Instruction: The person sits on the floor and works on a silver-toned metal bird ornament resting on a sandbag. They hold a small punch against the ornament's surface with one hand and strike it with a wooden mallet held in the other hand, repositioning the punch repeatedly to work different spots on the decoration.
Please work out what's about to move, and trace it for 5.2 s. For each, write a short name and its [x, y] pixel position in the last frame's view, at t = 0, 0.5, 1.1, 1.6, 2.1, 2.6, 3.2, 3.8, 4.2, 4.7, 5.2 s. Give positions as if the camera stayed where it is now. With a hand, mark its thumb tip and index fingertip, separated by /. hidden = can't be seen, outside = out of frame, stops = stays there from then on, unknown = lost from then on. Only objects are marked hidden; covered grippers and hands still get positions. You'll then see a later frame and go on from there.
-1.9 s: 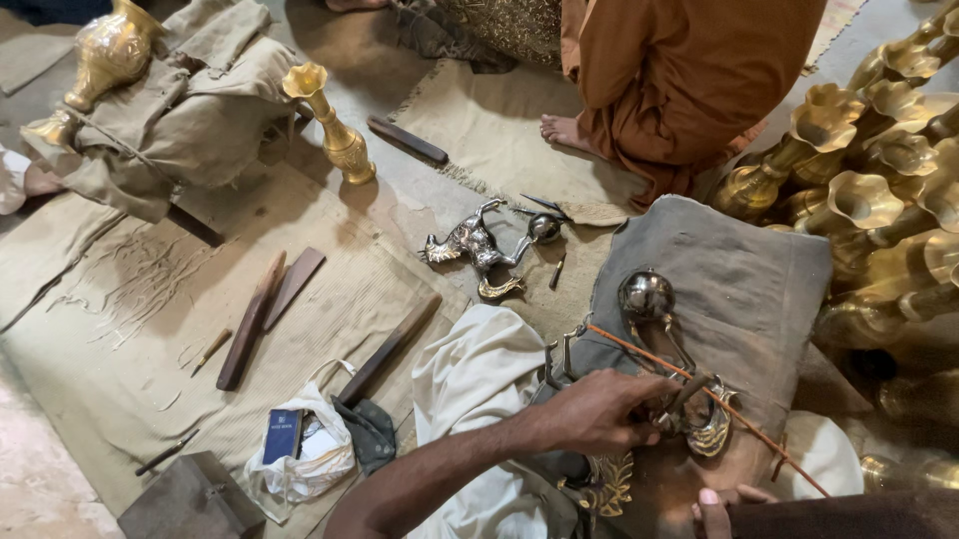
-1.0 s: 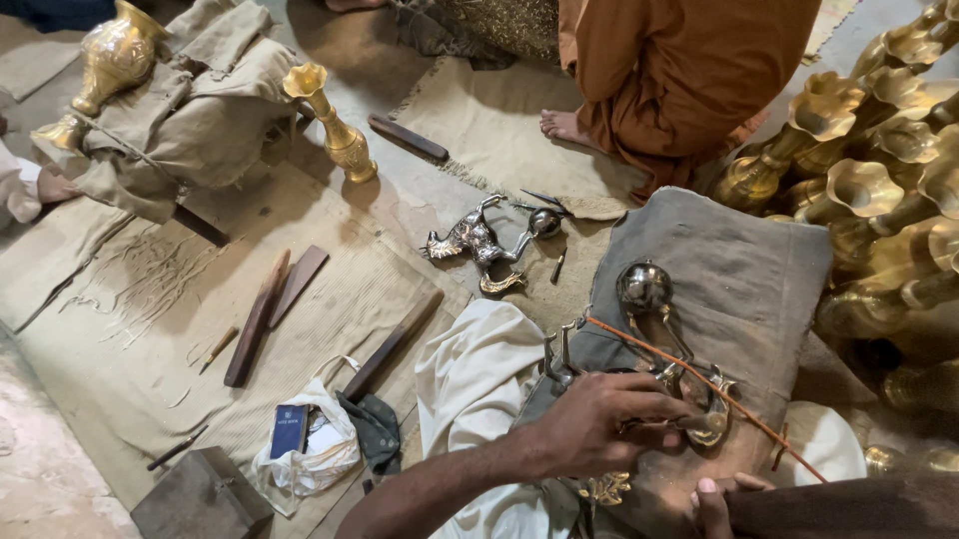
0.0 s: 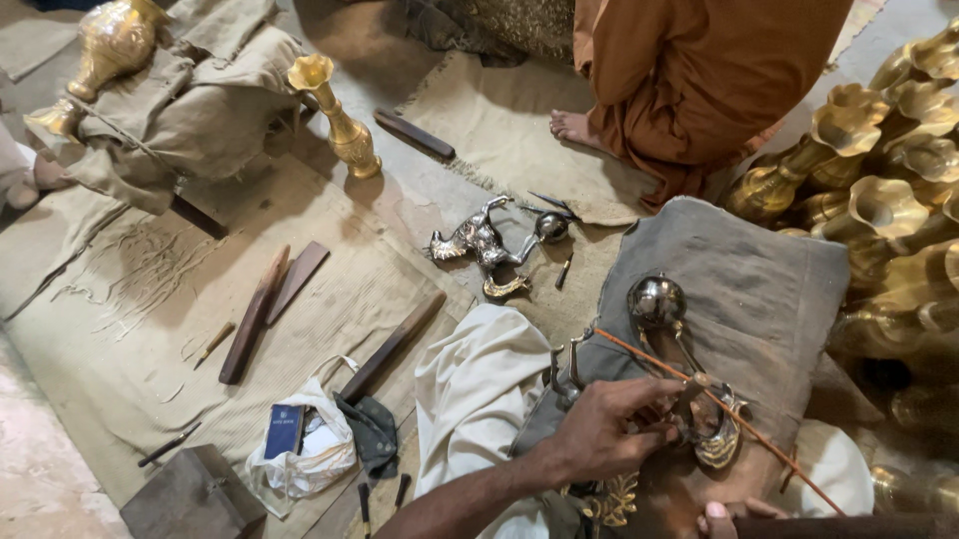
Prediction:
small metal punch: [686, 394] [685, 391] [684, 390] [682, 388] [681, 387] [681, 387] [682, 387] [683, 389] [677, 379] [584, 334] [716, 413]
flat wooden mallet stick: [847, 529] outside outside outside outside outside outside outside outside outside outside
left hand: [672, 435]/[687, 389] [677, 432]/[688, 384] [671, 433]/[691, 382] [669, 431]/[691, 380] [672, 430]/[688, 378] [672, 430]/[689, 378] [673, 430]/[686, 378] [673, 430]/[684, 378] [669, 426]/[683, 363] [622, 377]/[505, 274] [701, 469]/[724, 411]
right hand: [682, 481]/[677, 489] [715, 474]/[735, 476] [698, 483]/[707, 486] [713, 476]/[755, 476] [712, 480]/[757, 479] [712, 482]/[759, 481] [713, 483]/[758, 481] [715, 487]/[754, 484] [710, 481]/[737, 488] [712, 495]/[745, 494] [719, 516]/[747, 504]

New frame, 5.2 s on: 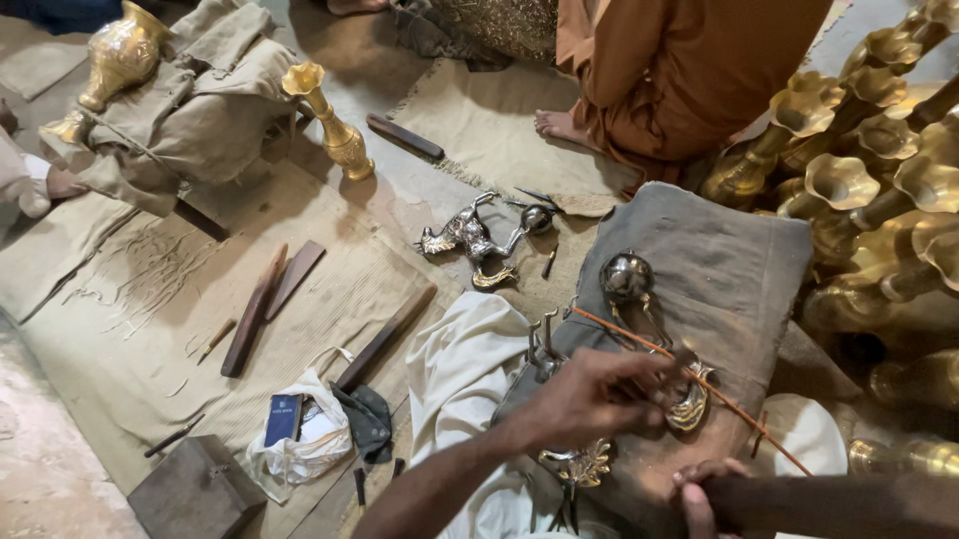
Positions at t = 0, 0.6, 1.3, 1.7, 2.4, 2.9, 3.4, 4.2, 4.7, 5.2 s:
small metal punch: [671, 370] [641, 346] [687, 381] [676, 378] [619, 365] [592, 376] [575, 397] [581, 409] [579, 411] [569, 400]
flat wooden mallet stick: [832, 505] [830, 491] [786, 454] [784, 445] [718, 379] [674, 360] [642, 375] [663, 392] stops
left hand: [658, 421]/[679, 367] [616, 383]/[647, 335] [630, 394]/[704, 372] [630, 392]/[696, 379] [616, 386]/[645, 350] [593, 389]/[594, 344] [597, 392]/[581, 371] [601, 398]/[589, 378] [601, 399]/[590, 382] [590, 391]/[571, 366]
right hand: [687, 475]/[713, 464] [741, 517]/[768, 512] [752, 507]/[794, 467] [761, 502]/[796, 453] [791, 459]/[776, 376] [766, 422]/[738, 337] [761, 428]/[720, 352] [780, 448]/[726, 364] [786, 451]/[734, 377] [790, 434]/[744, 378]

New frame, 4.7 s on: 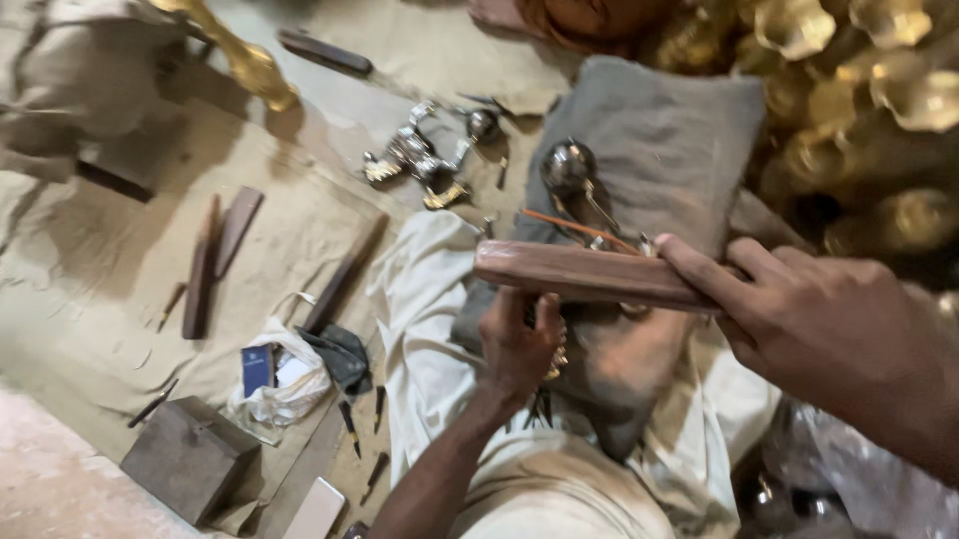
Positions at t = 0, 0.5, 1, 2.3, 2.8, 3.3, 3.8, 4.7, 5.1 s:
small metal punch: [530, 310] [522, 301] [525, 297] [590, 256] [621, 284] [629, 314] [630, 263] [620, 253] [573, 217]
flat wooden mallet stick: [607, 277] [607, 276] [609, 272] [682, 300] [711, 360] [674, 352] [704, 353] [756, 281] [701, 168]
left hand: [552, 295]/[538, 279] [542, 289]/[520, 267] [546, 285]/[532, 264] [571, 287]/[607, 243] [583, 299]/[635, 278] [580, 311]/[637, 307] [582, 278]/[647, 257] [573, 265]/[630, 242] [546, 259]/[569, 216]
right hand: [728, 311]/[676, 247] [732, 294]/[686, 247] [730, 299]/[683, 244] [708, 372]/[733, 296] [658, 408]/[697, 388] [613, 412]/[657, 382] [651, 413]/[701, 377] [717, 354]/[742, 320] [740, 262]/[742, 198]

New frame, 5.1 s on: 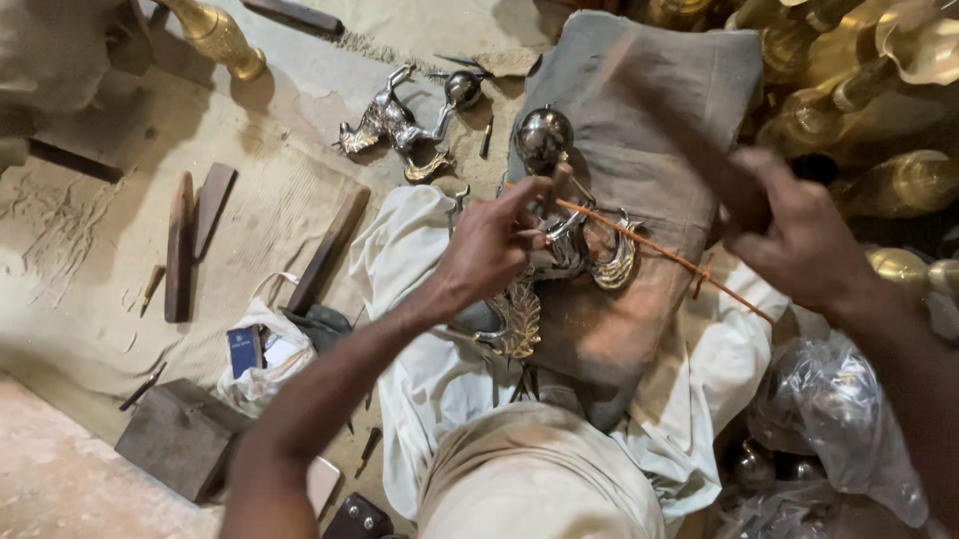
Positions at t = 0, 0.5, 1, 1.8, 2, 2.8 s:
small metal punch: [554, 192] [500, 229] [492, 220] [531, 203] [548, 201] [598, 237]
flat wooden mallet stick: [689, 135] [570, 131] [570, 164] [627, 131] [672, 148] [720, 284]
left hand: [527, 237]/[550, 191] [525, 247]/[500, 231] [527, 237]/[497, 218] [533, 239]/[530, 188] [540, 243]/[549, 191] [550, 254]/[602, 222]
right hand: [727, 236]/[732, 167] [704, 154]/[668, 126] [681, 170]/[658, 112] [727, 208]/[711, 126] [721, 231]/[728, 155] [669, 351]/[715, 320]

